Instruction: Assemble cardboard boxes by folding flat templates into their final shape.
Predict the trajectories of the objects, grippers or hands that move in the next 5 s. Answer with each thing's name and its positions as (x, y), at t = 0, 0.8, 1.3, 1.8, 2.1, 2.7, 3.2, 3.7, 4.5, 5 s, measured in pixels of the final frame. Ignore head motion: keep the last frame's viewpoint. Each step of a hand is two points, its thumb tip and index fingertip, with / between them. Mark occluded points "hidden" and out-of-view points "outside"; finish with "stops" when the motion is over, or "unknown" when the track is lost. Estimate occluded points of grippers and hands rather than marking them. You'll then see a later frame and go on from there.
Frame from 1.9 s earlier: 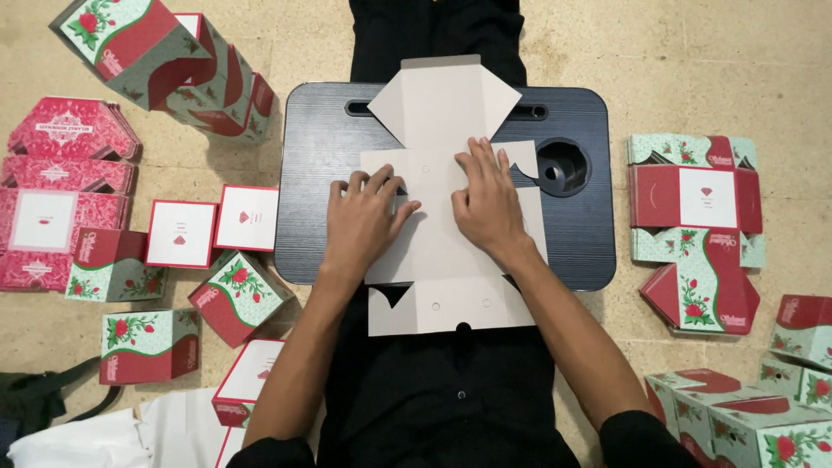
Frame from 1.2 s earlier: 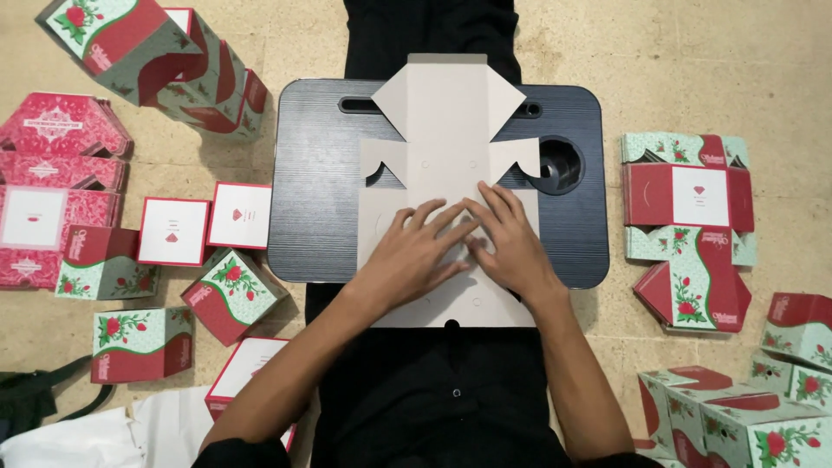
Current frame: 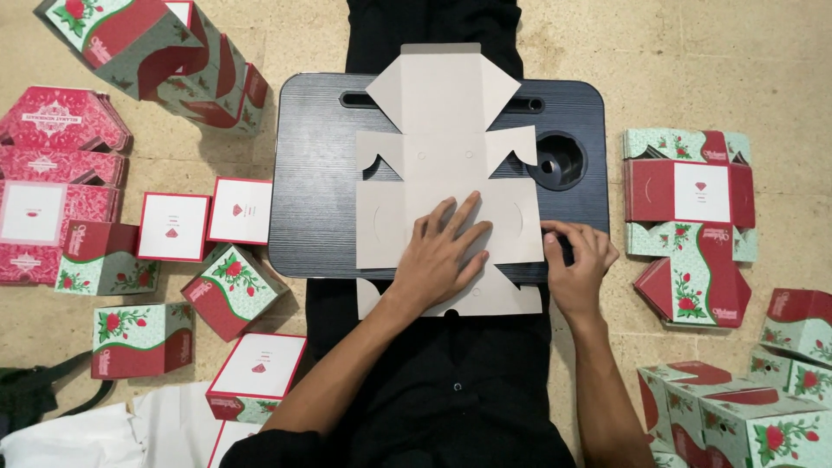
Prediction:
flat cardboard box template with grey inside and red-green floral outside: (446, 182) (460, 176) (463, 176) (459, 171) (459, 171) (457, 169) (455, 167) (462, 165) stops
left hand: (487, 254)/(490, 225) (502, 246)/(505, 220) (477, 230)/(487, 193) (477, 236)/(477, 195) (477, 233)/(477, 192) (475, 233)/(473, 192) (479, 230)/(474, 188) (483, 233)/(481, 186) (481, 232)/(483, 187) (482, 223)/(479, 178)
right hand: (546, 237)/(543, 227) (555, 229)/(557, 216) (481, 238)/(481, 219) (478, 220)/(471, 209) (478, 218)/(472, 208) (526, 299)/(508, 270) (556, 278)/(525, 277) (524, 254)/(517, 255) (503, 160)/(546, 106) (498, 184)/(542, 119)

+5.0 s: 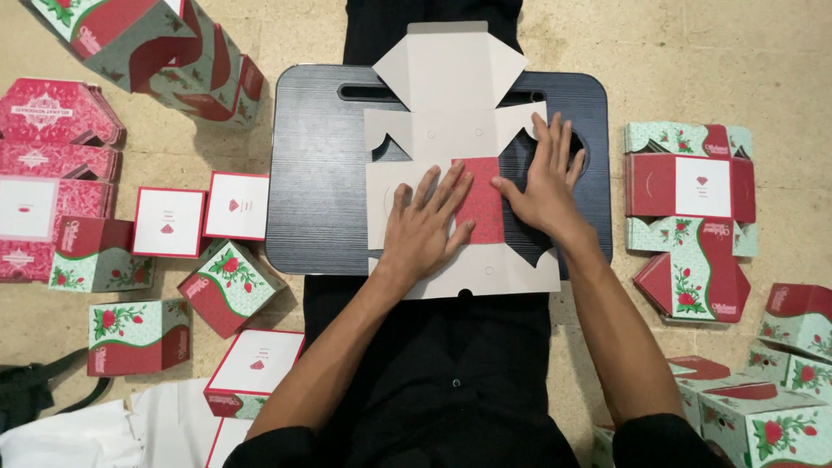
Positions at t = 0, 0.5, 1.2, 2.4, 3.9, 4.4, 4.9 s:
left hand: (475, 222)/(472, 176) (474, 223)/(472, 175) (477, 227)/(474, 178) (471, 208)/(456, 157) (377, 222)/(394, 202) (430, 234)/(439, 211) (406, 191)/(419, 172)
right hand: (491, 181)/(535, 115) (492, 238)/(532, 161) (491, 159)/(544, 91) (481, 264)/(477, 242) (445, 223)/(439, 184) (457, 211)/(453, 172) (441, 208)/(435, 167)

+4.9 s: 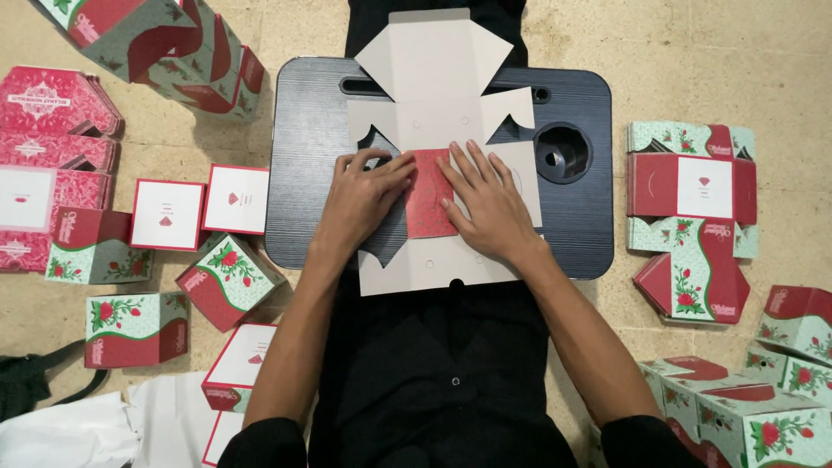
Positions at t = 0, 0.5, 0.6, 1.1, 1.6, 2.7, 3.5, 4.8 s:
left hand: (405, 184)/(419, 165) (417, 204)/(417, 162) (419, 215)/(417, 163) (424, 246)/(417, 159) (419, 183)/(424, 161) (423, 248)/(419, 157) (437, 281)/(437, 230) (415, 210)/(414, 190)
right hand: (441, 201)/(435, 161) (443, 196)/(440, 160) (443, 196)/(439, 159) (441, 193)/(439, 158) (440, 190)/(438, 157) (440, 189)/(439, 158) (479, 178)/(450, 166) (476, 191)/(494, 162)

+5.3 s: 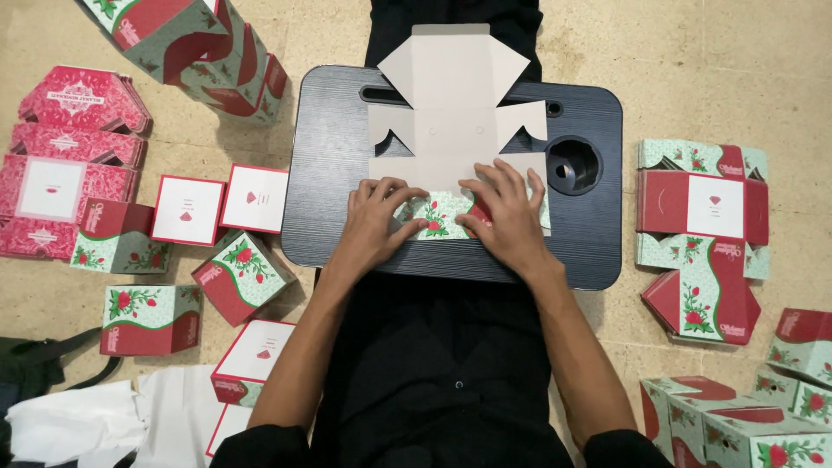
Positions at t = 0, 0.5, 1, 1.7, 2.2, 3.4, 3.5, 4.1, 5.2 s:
flat cardboard box template with grey inside and red-green floral outside: (456, 155) (456, 155) (457, 156) (462, 183) stops
left hand: (425, 225)/(426, 198) (422, 224)/(430, 202) (421, 229)/(438, 212) (420, 259)/(435, 243) (416, 255)/(435, 240) (421, 255)/(433, 244) stops
right hand: (454, 216)/(460, 182) (405, 240)/(432, 159) (461, 239)/(481, 180) (421, 267)/(441, 212) (426, 265)/(467, 194) (417, 258)/(448, 182) (430, 260)/(464, 187) (431, 263)/(469, 196) (419, 263)/(449, 182)

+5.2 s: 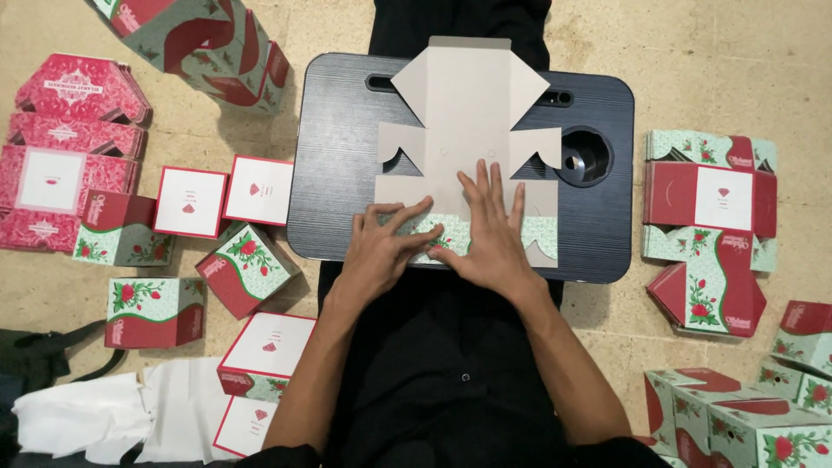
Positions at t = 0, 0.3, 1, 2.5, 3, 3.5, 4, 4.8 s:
flat cardboard box template with grey inside and red-green floral outside: (468, 174) (467, 174) (491, 172) (529, 197) (533, 198) (524, 197) (518, 179) (527, 196)
left hand: (428, 250)/(438, 240) (429, 247)/(440, 231) (446, 250)/(450, 221) (413, 223)/(412, 190) (409, 221)/(415, 211) (390, 236)/(404, 212) (388, 223)/(403, 209) (397, 221)/(401, 206)
right hand: (426, 256)/(457, 173) (485, 263)/(527, 187) (540, 254)/(551, 250) (438, 236)/(449, 191) (430, 239)/(456, 197) (395, 232)/(426, 171) (402, 227)/(429, 164) (465, 215)/(452, 183)

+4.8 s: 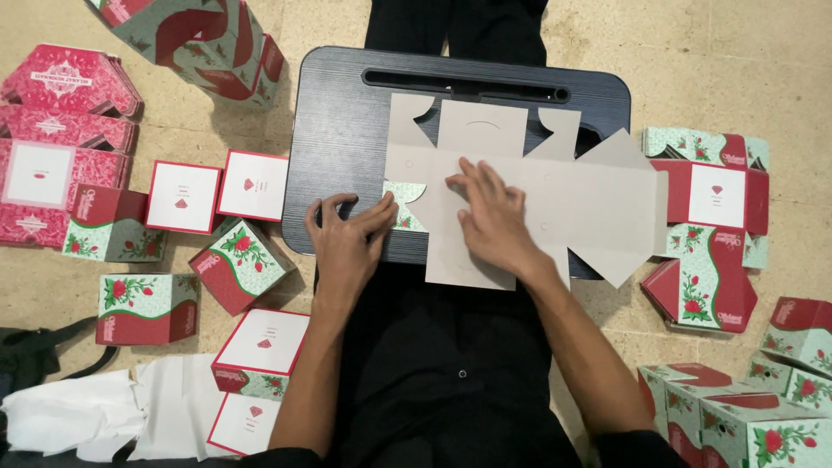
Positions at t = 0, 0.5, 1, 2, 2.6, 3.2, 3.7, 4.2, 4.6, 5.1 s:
left hand: (393, 220)/(397, 205) (417, 221)/(420, 191) (405, 231)/(417, 224) (440, 119)/(430, 73) (421, 200)/(416, 172) (410, 198)/(408, 173) (405, 200)/(411, 167) (412, 205)/(412, 173) (416, 201)/(414, 170) (408, 205)/(415, 177)
right hand: (461, 214)/(448, 182) (458, 207)/(460, 167) (460, 204)/(463, 166) (460, 202)/(462, 163) (452, 197)/(459, 167) (422, 137)/(453, 73) (389, 140)/(409, 66) (389, 134)/(409, 89) (493, 181)/(491, 159) (547, 292)/(558, 259)

